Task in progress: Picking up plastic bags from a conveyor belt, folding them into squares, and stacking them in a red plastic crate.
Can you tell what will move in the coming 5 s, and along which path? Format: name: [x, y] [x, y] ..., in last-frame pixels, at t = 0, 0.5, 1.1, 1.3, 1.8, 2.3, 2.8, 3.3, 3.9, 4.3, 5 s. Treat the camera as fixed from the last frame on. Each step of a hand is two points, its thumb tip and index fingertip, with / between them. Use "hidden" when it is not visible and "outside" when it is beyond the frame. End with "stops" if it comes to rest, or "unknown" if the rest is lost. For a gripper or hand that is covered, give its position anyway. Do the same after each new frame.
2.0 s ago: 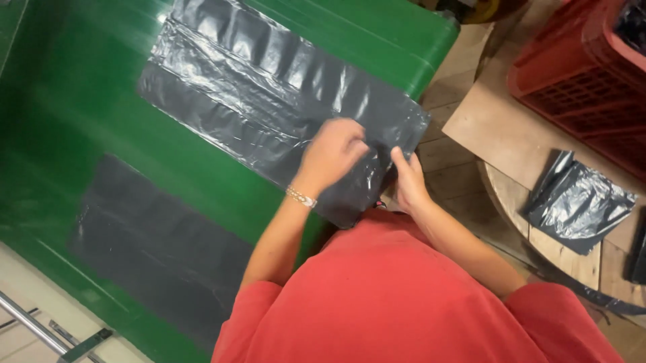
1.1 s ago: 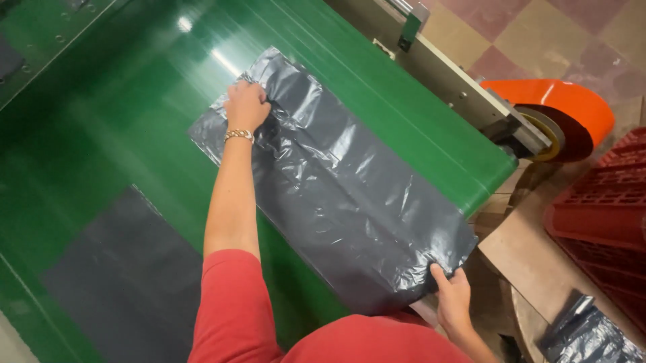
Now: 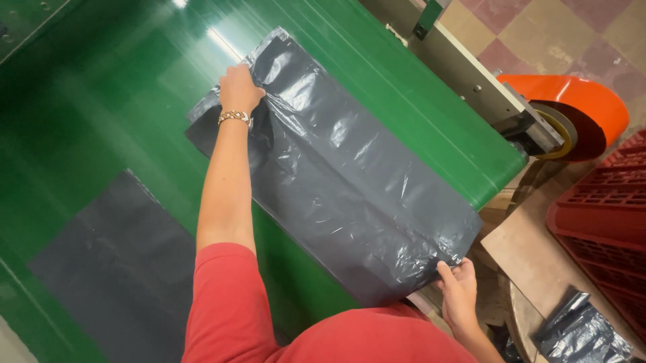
dark gray plastic bag: [335, 171] [329, 173] [319, 167] [316, 163] [275, 135] [283, 129] [282, 139] [303, 155] [313, 162] [329, 159] [338, 159]
left hand: [264, 91]/[249, 81] [259, 91]/[242, 80] [324, 127]/[292, 89] [375, 196]/[355, 160] [213, 195]/[268, 173] [269, 201]/[269, 202] [269, 216]/[274, 225] [263, 215]/[258, 217] [276, 238]/[269, 241] [277, 224]/[274, 229] [347, 213]/[326, 176]
right hand: [442, 262]/[450, 258] [444, 263]/[454, 251] [431, 221]/[459, 205] [434, 222]/[447, 222] [308, 73]/[299, 89] [331, 95]/[352, 92] [373, 131]/[378, 134] [392, 177]/[395, 173] [393, 199]/[401, 168] [401, 199]/[413, 181] [362, 112]/[377, 81]

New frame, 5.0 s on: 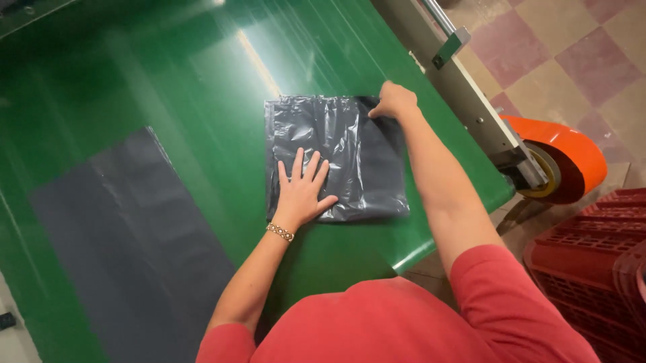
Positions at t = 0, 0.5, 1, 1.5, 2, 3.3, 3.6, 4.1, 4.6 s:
dark gray plastic bag: [338, 158] [322, 182] [328, 180] [346, 199] [356, 192] [509, 276] stops
dark gray plastic bag: [131, 257] [131, 257] [131, 257] [131, 257] [131, 257] [131, 257] [131, 257] [151, 312] outside
left hand: [339, 199]/[326, 163] [255, 142]/[288, 149] [278, 181]/[258, 164] [325, 253]/[317, 250] [334, 197]/[317, 197] outside outside outside outside
right hand: [369, 117]/[387, 94] [368, 161]/[365, 160] [379, 213]/[373, 205] [321, 264]/[314, 250] [375, 216]/[373, 214] [408, 300]/[414, 302] [244, 317]/[263, 277] [229, 316]/[247, 286] outside/[180, 344]

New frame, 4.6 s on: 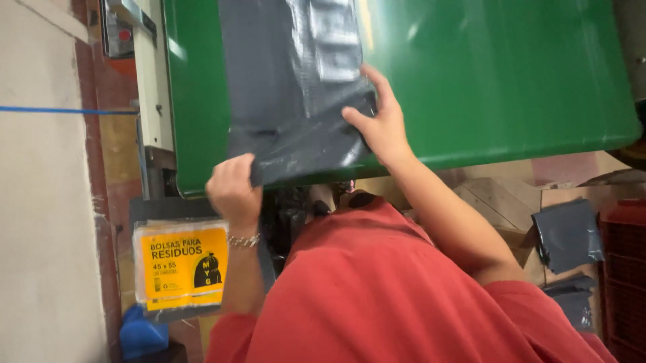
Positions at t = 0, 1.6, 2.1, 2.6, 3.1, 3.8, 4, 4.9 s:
dark gray plastic bag: [295, 76] outside [431, 69] [365, 76] [369, 73] [377, 73] [373, 90] [399, 105]
right hand: [346, 113]/[361, 78] outside [511, 147]/[489, 151] [427, 31]/[425, 36] [409, 25]/outside [415, 42]/[412, 35] [417, 102]/[417, 102] [367, 158]/[367, 144]

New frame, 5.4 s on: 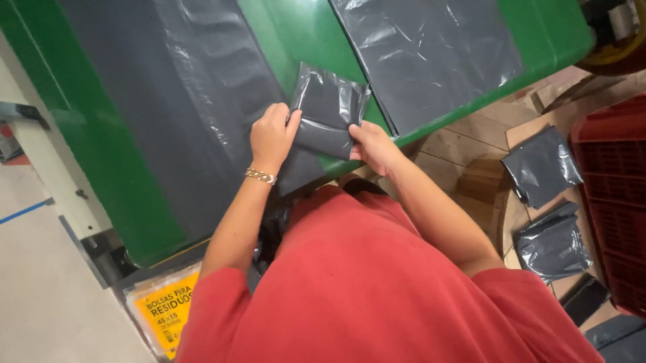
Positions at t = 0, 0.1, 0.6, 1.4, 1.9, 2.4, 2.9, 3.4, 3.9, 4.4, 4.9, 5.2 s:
dark gray plastic bag: [329, 111] [332, 111] [317, 111] [361, 91] stops
dark gray plastic bag: [177, 91] [177, 91] [177, 91] [190, 111] [163, 33] [175, 26] [160, 15] [169, 46] [187, 62] [230, 90] [240, 81] [327, 75]
left hand: [300, 113]/[286, 123] [303, 112]/[287, 121] [253, 221]/[238, 196] [181, 199]/[180, 197] [29, 8]/[56, 22] outside/[65, 4] outside [102, 70]/[59, 58] [183, 132]/[179, 130] [190, 83]/[184, 105] [202, 87]/[190, 84] [287, 64]/[275, 61]
right hand: [347, 126]/[344, 129] [350, 126]/[348, 128] [340, 106]/[361, 67] [289, 170]/[280, 154] outside outside outside [221, 41]/[209, 37] [184, 126]/[170, 107] [241, 87]/[239, 92] [258, 97]/[272, 76] [350, 86]/[382, 46]

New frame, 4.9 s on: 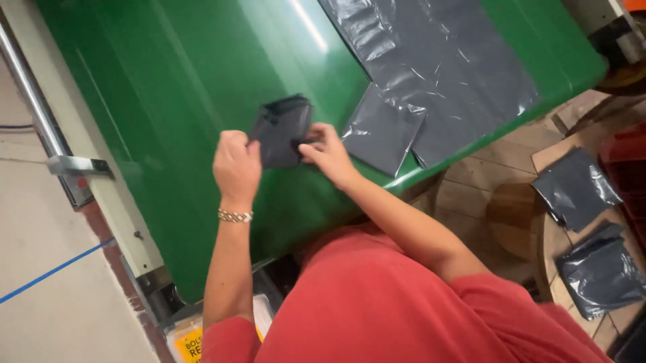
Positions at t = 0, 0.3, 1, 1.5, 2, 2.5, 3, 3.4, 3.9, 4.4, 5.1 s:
dark gray plastic bag: [384, 129] [384, 129] [379, 106] hidden hidden hidden hidden hidden hidden hidden hidden
dark gray plastic bag: [282, 132] [361, 124] [390, 139] [297, 138] [291, 126] stops
dark gray plastic bag: [434, 55] [434, 55] [434, 55] [406, 64] [394, 9] [363, 27] [361, 22] [376, 35] [382, 27] [406, 32] [428, 49]
left hand: [254, 140]/[245, 139] [331, 118]/[319, 116] [378, 120]/[357, 115] [369, 132]/[351, 133] [410, 79]/[406, 76] outside outside [307, 7]/[333, 7] [379, 43]/[373, 49] outside [409, 42]/[402, 25]
right hand: [300, 146]/[311, 127] [384, 133]/[412, 98] [404, 144]/[429, 117] [511, 101]/[534, 103] outside outside outside outside [425, 14]/outside [439, 30]/[432, 29] [432, 44]/[437, 32]

